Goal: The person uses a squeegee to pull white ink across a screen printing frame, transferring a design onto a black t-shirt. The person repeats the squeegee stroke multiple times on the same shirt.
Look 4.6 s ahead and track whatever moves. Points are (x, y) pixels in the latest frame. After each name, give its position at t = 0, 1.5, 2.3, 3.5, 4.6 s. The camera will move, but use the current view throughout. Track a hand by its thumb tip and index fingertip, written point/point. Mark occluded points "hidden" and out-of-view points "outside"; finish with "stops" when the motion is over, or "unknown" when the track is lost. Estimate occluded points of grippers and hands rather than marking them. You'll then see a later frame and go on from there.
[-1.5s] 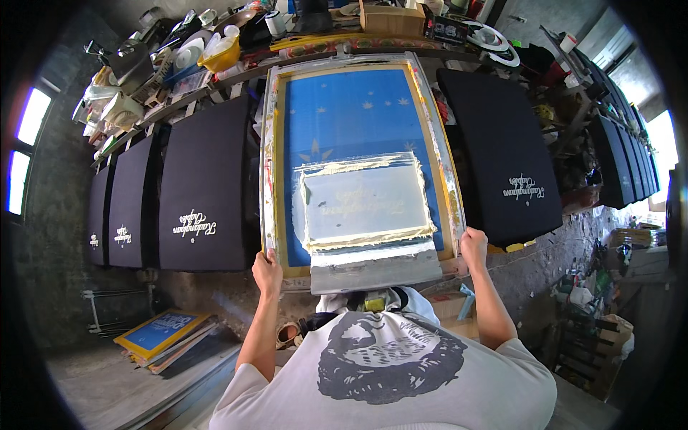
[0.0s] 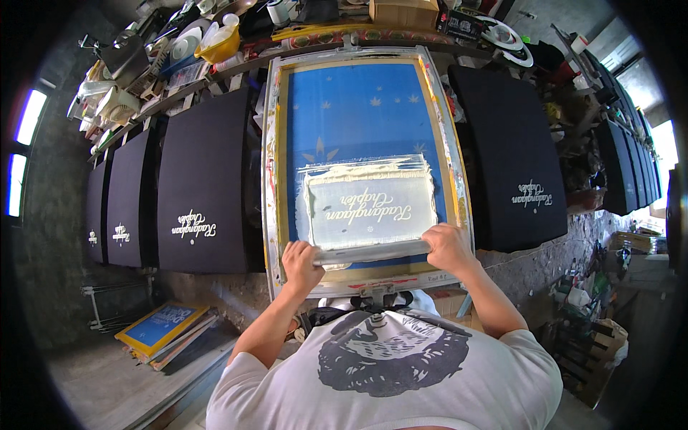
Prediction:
blue mesh screen printing frame: (363, 163) (363, 163) (363, 163) (419, 157) (514, 167)
metal-handled squeegee: (372, 252) (372, 249) (370, 279) (446, 284) (531, 254)
left hand: (315, 264)/(316, 253) (318, 264)/(316, 253) (304, 294)/(311, 277) (325, 276)/(330, 276) (461, 242)/(455, 245)
right hand: (430, 242)/(429, 240) (429, 244)/(426, 239) (432, 275)/(427, 264) (520, 242)/(520, 236) (572, 229)/(569, 225)

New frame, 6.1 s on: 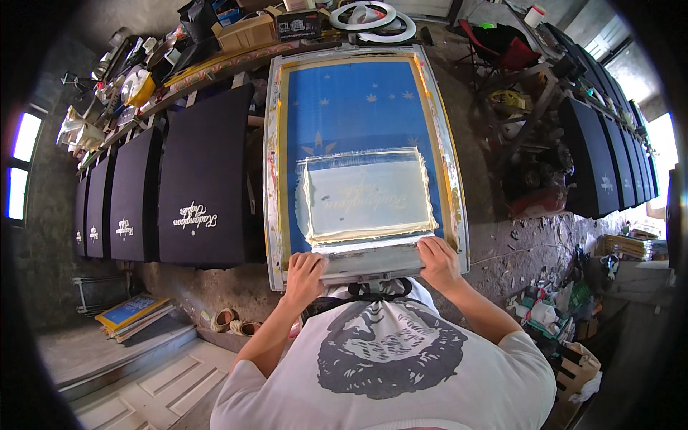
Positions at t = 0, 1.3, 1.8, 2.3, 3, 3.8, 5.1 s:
blue mesh screen printing frame: (361, 159) (361, 159) (361, 159) (361, 159) (361, 159) (360, 159) (544, 188)
metal-handled squeegee: (372, 261) (360, 161) (364, 208) (368, 225) (370, 265) (375, 262) (514, 281)
left hand: (318, 279)/(325, 263) (308, 169)/(309, 161) (309, 219)/(309, 208) (319, 239)/(317, 228) (313, 280)/(320, 264) (271, 243)/(272, 245) (458, 201)/(457, 203)
right hand: (424, 257)/(421, 244) (414, 160)/(412, 157) (422, 202)/(420, 199) (424, 222)/(419, 215) (426, 261)/(421, 251) (468, 222)/(466, 228) (565, 297)/(566, 293)

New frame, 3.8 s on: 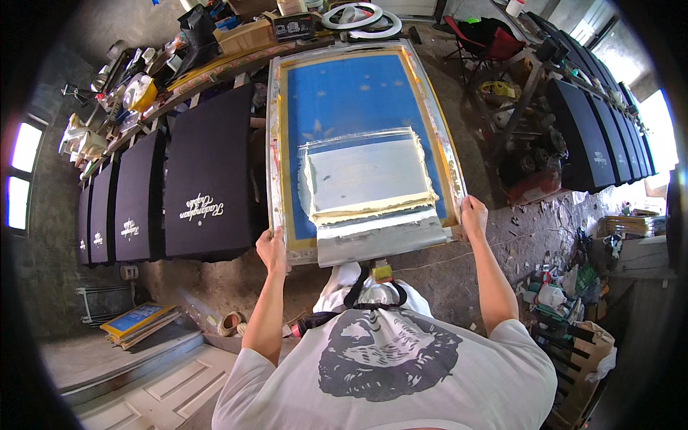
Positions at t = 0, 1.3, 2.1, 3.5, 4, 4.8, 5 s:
blue mesh screen printing frame: (359, 147) (531, 161) (589, 156) (585, 141) stops
metal-handled squeegee: (381, 240) (517, 251) (589, 211) (607, 194) (605, 191) (614, 188) (613, 186)
left hand: (278, 228)/(279, 231) (455, 175)/(454, 178) (556, 155)/(555, 156) (585, 184)/(581, 186) (585, 181)/(581, 184) (605, 197)/(607, 186) (605, 196)/(607, 187)
right hand: (466, 196)/(466, 203) (571, 267)/(571, 264) (615, 233)/(614, 232) (618, 178)/(616, 175) (615, 177)/(614, 173) (622, 191)/(621, 183) (620, 188)/(619, 180)

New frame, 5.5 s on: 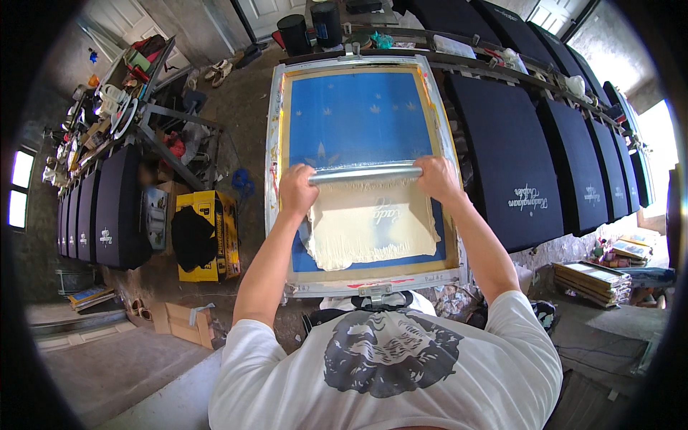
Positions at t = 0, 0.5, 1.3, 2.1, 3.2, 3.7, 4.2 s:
blue mesh screen printing frame: (361, 168) (361, 168) (361, 168) (361, 168) (360, 166) (410, 153) (501, 165)
metal-handled squeegee: (364, 174) (372, 252) (371, 247) (373, 256) (378, 271) (432, 268) (519, 262)
left hand: (310, 179)/(313, 173) (316, 259)/(319, 251) (314, 253)/(316, 245) (318, 266)/(321, 259) (267, 249)/(274, 257) (313, 254)/(319, 257) (435, 247)/(436, 253)
right hand: (423, 172)/(417, 166) (431, 245)/(424, 239) (429, 240)/(422, 232) (427, 251)/(423, 244) (468, 237)/(471, 227) (509, 231)/(510, 222) (566, 233)/(566, 226)

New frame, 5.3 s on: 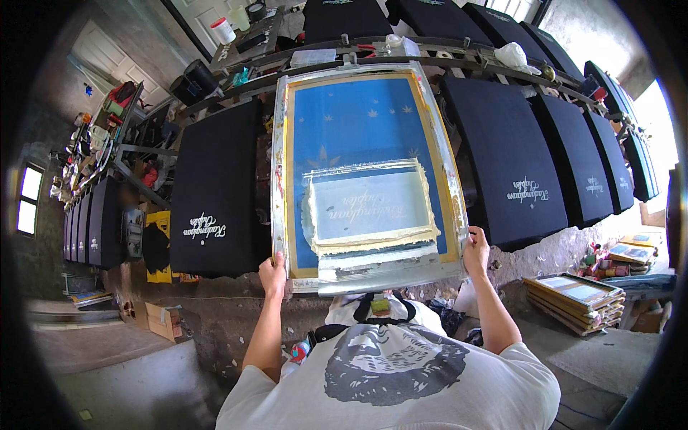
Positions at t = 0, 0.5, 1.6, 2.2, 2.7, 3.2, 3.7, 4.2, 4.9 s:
blue mesh screen printing frame: (365, 170) (360, 170) (360, 170) (360, 170) (360, 170) (360, 170) (360, 170) (361, 168) (454, 147)
metal-handled squeegee: (380, 270) (374, 270) (368, 249) (369, 238) (360, 170) (371, 246) (369, 271) (378, 267) (488, 250)
left hand: (279, 252)/(281, 261) (317, 287)/(322, 270) (318, 255)/(320, 247) (321, 246)/(321, 238) (312, 176)/(314, 167) (318, 258)/(322, 251) (301, 281)/(305, 263) (275, 249)/(281, 256) (380, 241)/(385, 250)
right hand: (470, 240)/(470, 227) (428, 276)/(419, 260) (425, 241)/(421, 238) (425, 233)/(420, 227) (412, 165)/(409, 161) (424, 246)/(422, 235) (429, 272)/(422, 251) (468, 233)/(467, 228) (549, 215)/(547, 209)

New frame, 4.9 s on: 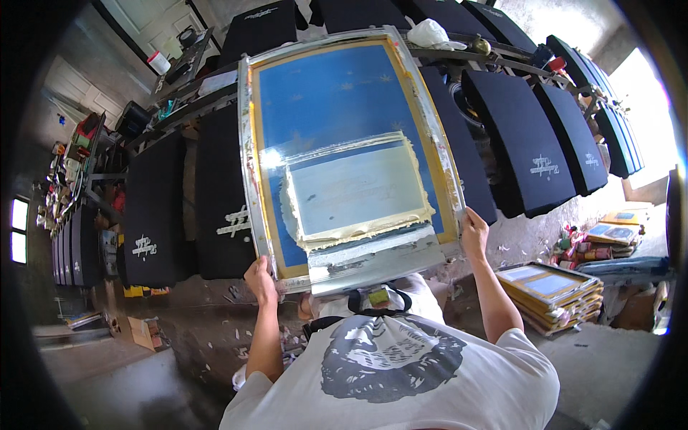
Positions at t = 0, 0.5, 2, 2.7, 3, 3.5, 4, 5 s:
blue mesh screen printing frame: (342, 153) (408, 161) stops
metal-handled squeegee: (375, 262) (440, 256) (452, 243) (423, 152) (444, 219) (421, 158) (437, 190) (448, 233)
left hand: (262, 256)/(268, 264) (328, 250)/(332, 263) (403, 267)/(411, 248) (376, 161)/(381, 157) (396, 230)/(402, 223) (374, 165)/(379, 159) (385, 204)/(390, 196) (398, 244)/(405, 239)
right hand: (467, 215)/(466, 208) (510, 217)/(507, 212) (494, 239)/(489, 226) (467, 148)/(463, 146) (484, 209)/(482, 207) (467, 155)/(462, 153) (480, 182)/(478, 180) (491, 224)/(488, 214)

